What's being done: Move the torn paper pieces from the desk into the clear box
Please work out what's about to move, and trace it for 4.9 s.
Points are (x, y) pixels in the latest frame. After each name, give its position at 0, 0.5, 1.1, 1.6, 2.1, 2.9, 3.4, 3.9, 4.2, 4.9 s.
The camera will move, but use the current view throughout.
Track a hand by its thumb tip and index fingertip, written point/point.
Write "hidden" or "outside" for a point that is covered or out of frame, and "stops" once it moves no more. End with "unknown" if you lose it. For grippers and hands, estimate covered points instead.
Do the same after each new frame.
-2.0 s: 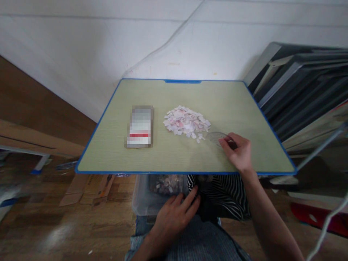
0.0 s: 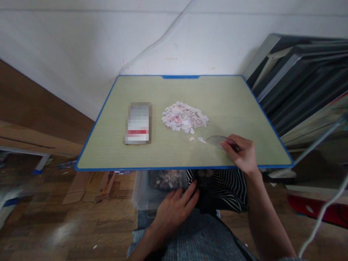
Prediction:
right hand: (223, 144)/(231, 153) (222, 144)/(230, 152) (218, 146)/(225, 153) (217, 146)/(222, 152) (220, 144)/(227, 152) (220, 143)/(228, 150) (221, 142)/(228, 150) (220, 143)/(228, 151) (219, 145)/(225, 151) (223, 143)/(231, 151)

